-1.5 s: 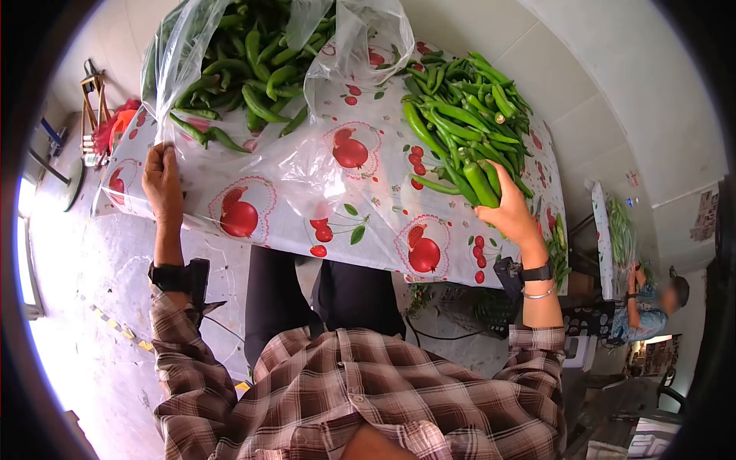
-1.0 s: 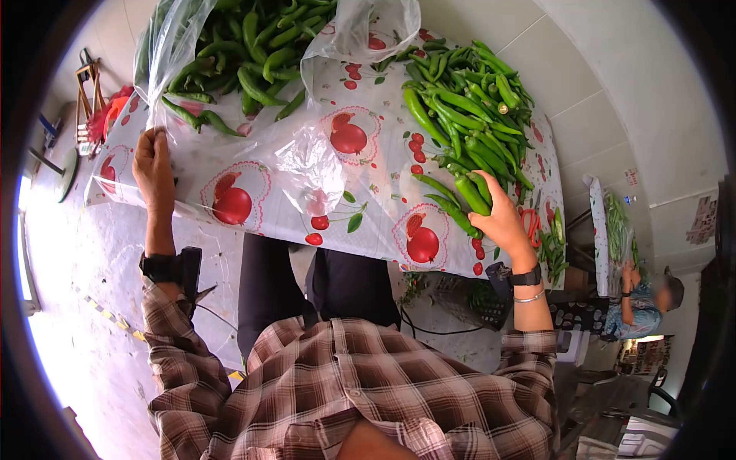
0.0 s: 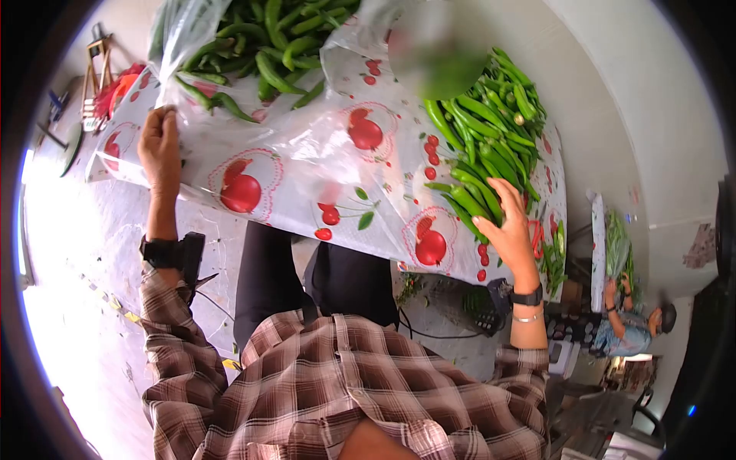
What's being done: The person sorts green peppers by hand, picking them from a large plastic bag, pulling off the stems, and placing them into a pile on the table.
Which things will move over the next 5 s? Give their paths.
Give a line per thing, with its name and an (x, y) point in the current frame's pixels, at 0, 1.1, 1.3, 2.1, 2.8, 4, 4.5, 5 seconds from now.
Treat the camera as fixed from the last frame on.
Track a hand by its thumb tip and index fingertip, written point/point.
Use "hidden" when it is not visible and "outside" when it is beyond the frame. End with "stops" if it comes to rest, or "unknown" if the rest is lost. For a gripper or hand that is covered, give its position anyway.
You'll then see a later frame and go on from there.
large clear plastic bag of green peppers: (270, 48) (238, 11) (235, 11) (238, 10) (265, 15) (288, 41) (262, 25) (240, 15)
handful of green peppers: (477, 197) hidden hidden hidden (462, 196) (462, 196) (462, 196) hidden
handful of green peppers: hidden hidden (214, 57) (226, 58) (315, 46) (429, 162) stops
right hand: (480, 220)/(492, 182) (208, 68)/(212, 17) (214, 71)/(210, 22) (246, 59)/(231, 33) (351, 47)/(333, 22) (484, 136)/(483, 106) (410, 76)/(404, 58) (277, 97)/(258, 69)

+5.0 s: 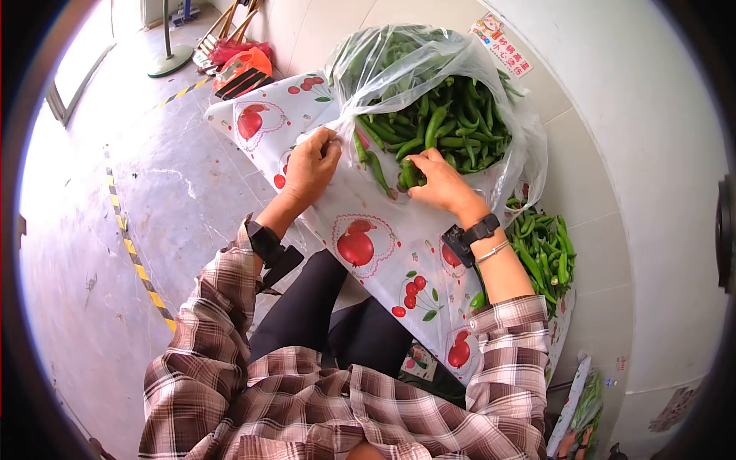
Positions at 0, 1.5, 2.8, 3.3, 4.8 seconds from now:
large clear plastic bag of green peppers: (431, 113) (432, 116) (440, 116) (449, 133) (437, 141)
handful of green peppers: (411, 172) (463, 170) (453, 198) (525, 235) (518, 286)
right hand: (413, 190)/(409, 157) (456, 181)/(464, 166) (452, 217)/(456, 188) (510, 248)/(517, 233) (515, 305)/(523, 285)

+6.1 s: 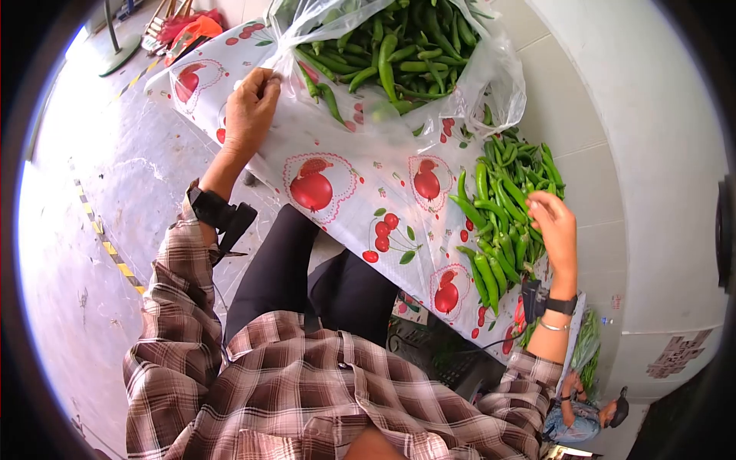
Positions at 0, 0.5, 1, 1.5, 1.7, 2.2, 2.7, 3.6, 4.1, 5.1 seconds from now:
large clear plastic bag of green peppers: (391, 52) (378, 30) (379, 29) (373, 23) (374, 21) (373, 23) (391, 34) (399, 64) (399, 69) (391, 72)
handful of green peppers: hidden hidden hidden (429, 61) (421, 62) (416, 76) (445, 55) (556, 204) (536, 226) (525, 243)
right hand: (530, 204)/(528, 199) (367, 91)/(367, 89) (333, 101)/(342, 98) (434, 80)/(437, 44) (426, 80)/(425, 41) (420, 92)/(415, 60) (439, 76)/(444, 58) (544, 221)/(552, 201) (524, 236)/(532, 221) (523, 246)/(529, 229)

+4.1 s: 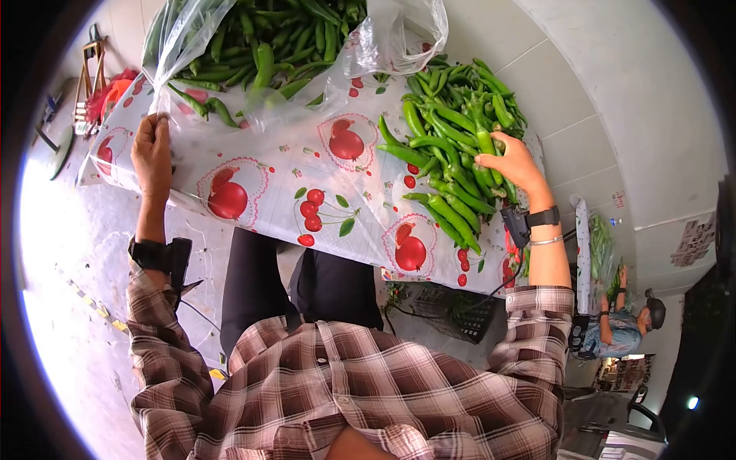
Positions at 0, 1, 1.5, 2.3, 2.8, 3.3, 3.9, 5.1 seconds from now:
large clear plastic bag of green peppers: (276, 48) (271, 55) (275, 55) (271, 52) (263, 30) (263, 24) (276, 28) (285, 19)
handful of green peppers: (486, 144) (478, 166) stops
left hand: (161, 121)/(165, 117) (160, 120)/(164, 116) (160, 120)/(164, 116) (161, 121)/(164, 117) (163, 120)/(165, 121) (164, 119)/(164, 120) (165, 121)/(165, 122) (249, 80)/(236, 76)
right hand: (479, 160)/(484, 141) (481, 170)/(483, 150) (494, 161)/(494, 148) (489, 150)/(495, 136) (419, 144)/(425, 152) (225, 173)/(241, 185) (253, 149)/(251, 143) (267, 152)/(264, 142)

